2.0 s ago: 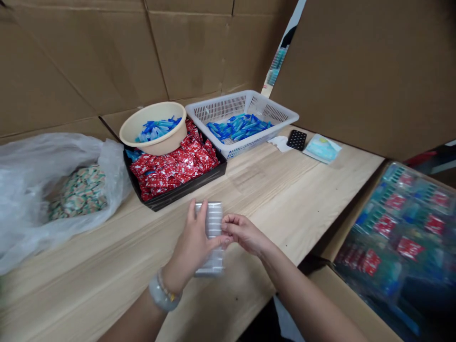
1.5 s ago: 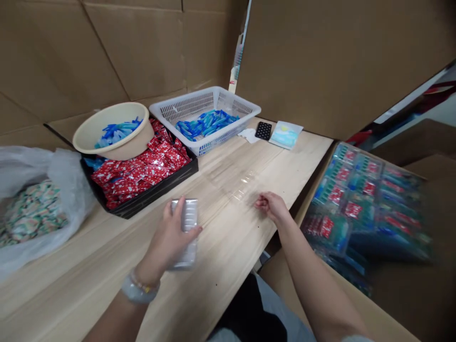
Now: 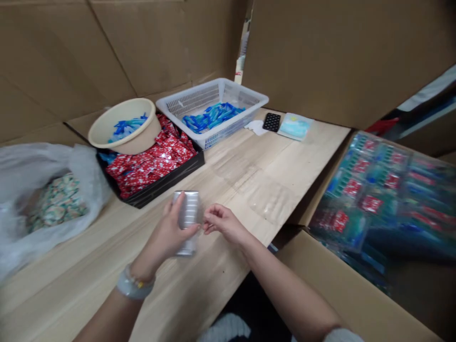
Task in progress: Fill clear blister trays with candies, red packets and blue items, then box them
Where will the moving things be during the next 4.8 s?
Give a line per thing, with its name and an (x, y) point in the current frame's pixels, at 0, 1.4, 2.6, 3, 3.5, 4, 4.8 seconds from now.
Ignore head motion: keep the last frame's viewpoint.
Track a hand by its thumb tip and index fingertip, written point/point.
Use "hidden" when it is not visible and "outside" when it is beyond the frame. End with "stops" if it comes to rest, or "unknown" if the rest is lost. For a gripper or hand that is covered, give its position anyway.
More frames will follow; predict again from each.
stack of clear blister trays: (186, 223) (164, 231) (137, 284) (150, 293) (146, 297) (135, 315) (113, 328)
clear blister tray: hidden (194, 228) (185, 203) stops
clear blister tray: hidden hidden (157, 271) (210, 220) stops
clear blister tray: hidden hidden hidden hidden (165, 281) (251, 266) (247, 236)
left hand: (197, 224)/(184, 194) (169, 230)/(164, 207) (146, 285)/(129, 240) (168, 291)/(145, 245) (166, 299)/(142, 245) (152, 307)/(135, 256) (133, 326)/(110, 269)
right hand: (206, 220)/(207, 219) (204, 221)/(207, 222) (157, 270)/(161, 271) (227, 240)/(231, 243) (157, 279)/(166, 272) (277, 290)/(279, 294) (164, 286)/(170, 268)

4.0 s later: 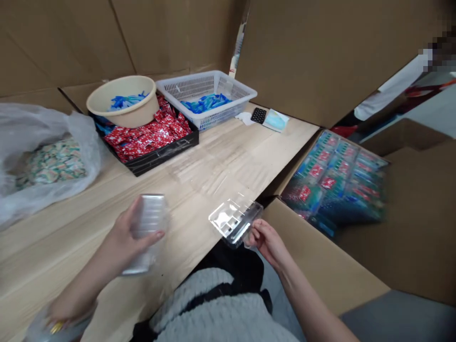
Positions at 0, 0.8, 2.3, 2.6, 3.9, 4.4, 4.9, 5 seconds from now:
stack of clear blister trays: (146, 234) (129, 242) (89, 268) (93, 274) outside outside (55, 338) outside
clear blister tray: (235, 219) (234, 201) stops
clear blister tray: hidden hidden (110, 263) (115, 267) (161, 221) stops
clear blister tray: hidden hidden hidden hidden (105, 305) (124, 306) (205, 233) (202, 236)
left hand: (160, 228)/(144, 197) (146, 240)/(122, 207) (111, 261)/(79, 227) (112, 272)/(84, 234) (77, 321)/(30, 291) (63, 336)/(17, 300) (82, 309)/(53, 268) (87, 308)/(51, 269)
right hand: (253, 223)/(255, 227) (168, 217)/(171, 210) (97, 240)/(109, 237) (105, 255)/(115, 252) (31, 335)/(65, 314) (82, 321)/(94, 315) (211, 259)/(218, 262) (200, 263)/(210, 269)

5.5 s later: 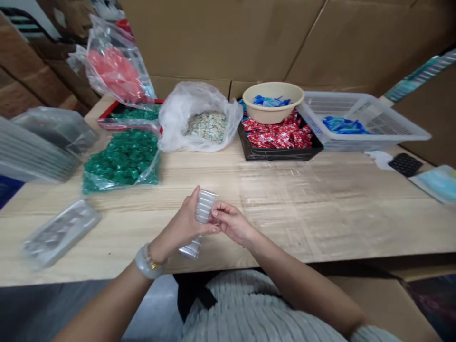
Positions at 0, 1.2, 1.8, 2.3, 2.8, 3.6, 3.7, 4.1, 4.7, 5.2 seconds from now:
clear blister tray: (204, 222) (207, 206) stops
red patterned packet: hidden hidden hidden hidden hidden (345, 159) (339, 159) (320, 160) (323, 163) (323, 163)
red patterned packet: hidden hidden hidden hidden hidden (293, 152) (290, 152) (285, 167) stops
red patterned packet: hidden hidden hidden hidden hidden hidden hidden hidden (304, 170) (250, 184)
left hand: (217, 228)/(199, 185) (169, 222)/(175, 207) (217, 179)/(219, 181) (256, 126)/(251, 134) (273, 143)/(273, 137) (307, 147)/(307, 141) (304, 149)/(306, 144) (297, 161)/(300, 159) (272, 153)/(267, 156) (250, 171)/(246, 173)
right hand: (213, 212)/(215, 214) (259, 260)/(253, 238) (245, 170)/(242, 169) (265, 137)/(262, 143) (284, 138)/(281, 132) (368, 153)/(369, 153) unknown

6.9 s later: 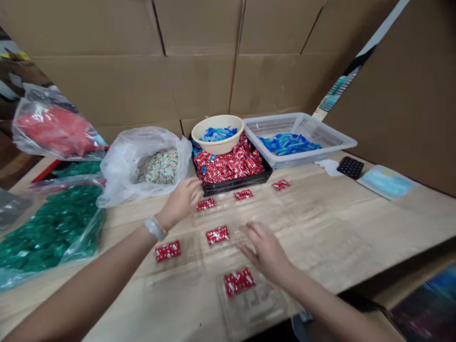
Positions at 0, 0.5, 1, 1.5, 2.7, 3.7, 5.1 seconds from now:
red patterned packet: hidden hidden (248, 203) (263, 209) (298, 185) (307, 200) (307, 200)
red patterned packet: hidden hidden (258, 211) (274, 225) (277, 223) (277, 219) (269, 214)
red patterned packet: hidden hidden (287, 189) (318, 252) (305, 262) (288, 262) hidden
red patterned packet: hidden hidden (302, 200) (350, 273) (348, 234) (328, 241) (328, 241)
left hand: (206, 195)/(207, 184) (211, 162)/(212, 158) (262, 205)/(259, 202) (276, 217)/(272, 217) (308, 186)/(308, 180) (285, 237)/(284, 228) unknown
right hand: (239, 240)/(237, 229) (235, 167)/(232, 162) (289, 180)/(291, 183) (329, 251)/(323, 248) (364, 228)/(358, 222) (299, 301)/(290, 271) unknown

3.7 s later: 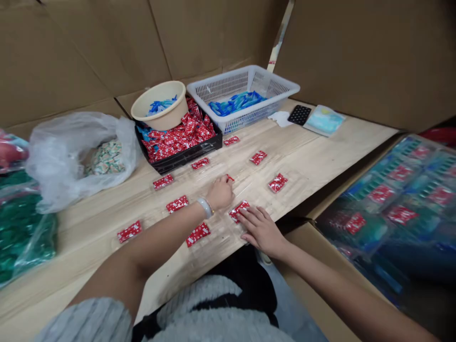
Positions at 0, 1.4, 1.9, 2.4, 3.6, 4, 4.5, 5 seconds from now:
blue and teal pen: hidden hidden hidden (236, 94) (242, 144) (245, 146) stops
blue and teal pen: hidden hidden hidden (273, 77) (270, 161) (270, 166) (272, 163) (272, 163)
blue and teal pen: hidden hidden hidden (220, 107) hidden (240, 188) (235, 188) (236, 191)
blue and teal pen: hidden hidden hidden (280, 66) hidden (274, 169) (292, 205) (287, 201)

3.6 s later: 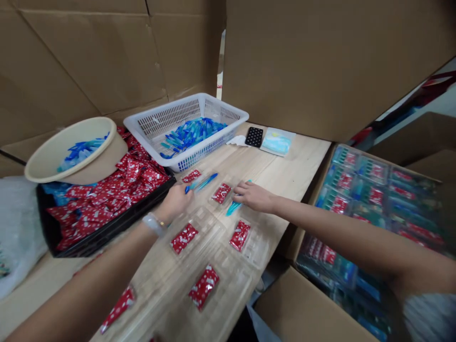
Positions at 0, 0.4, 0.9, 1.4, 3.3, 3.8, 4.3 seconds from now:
blue and teal pen: hidden (242, 214) (269, 260) (264, 262) hidden hidden hidden
left hand: (193, 194)/(198, 194) (204, 257)/(207, 253) (203, 258)/(206, 253) (178, 217)/(182, 211) (142, 131)/(148, 134) unknown
right hand: (239, 202)/(236, 202) (246, 205)/(238, 203) (278, 256)/(260, 249) (261, 261)/(247, 250) (177, 148)/(174, 144) (188, 121)/(186, 121) (195, 119)/(192, 119)

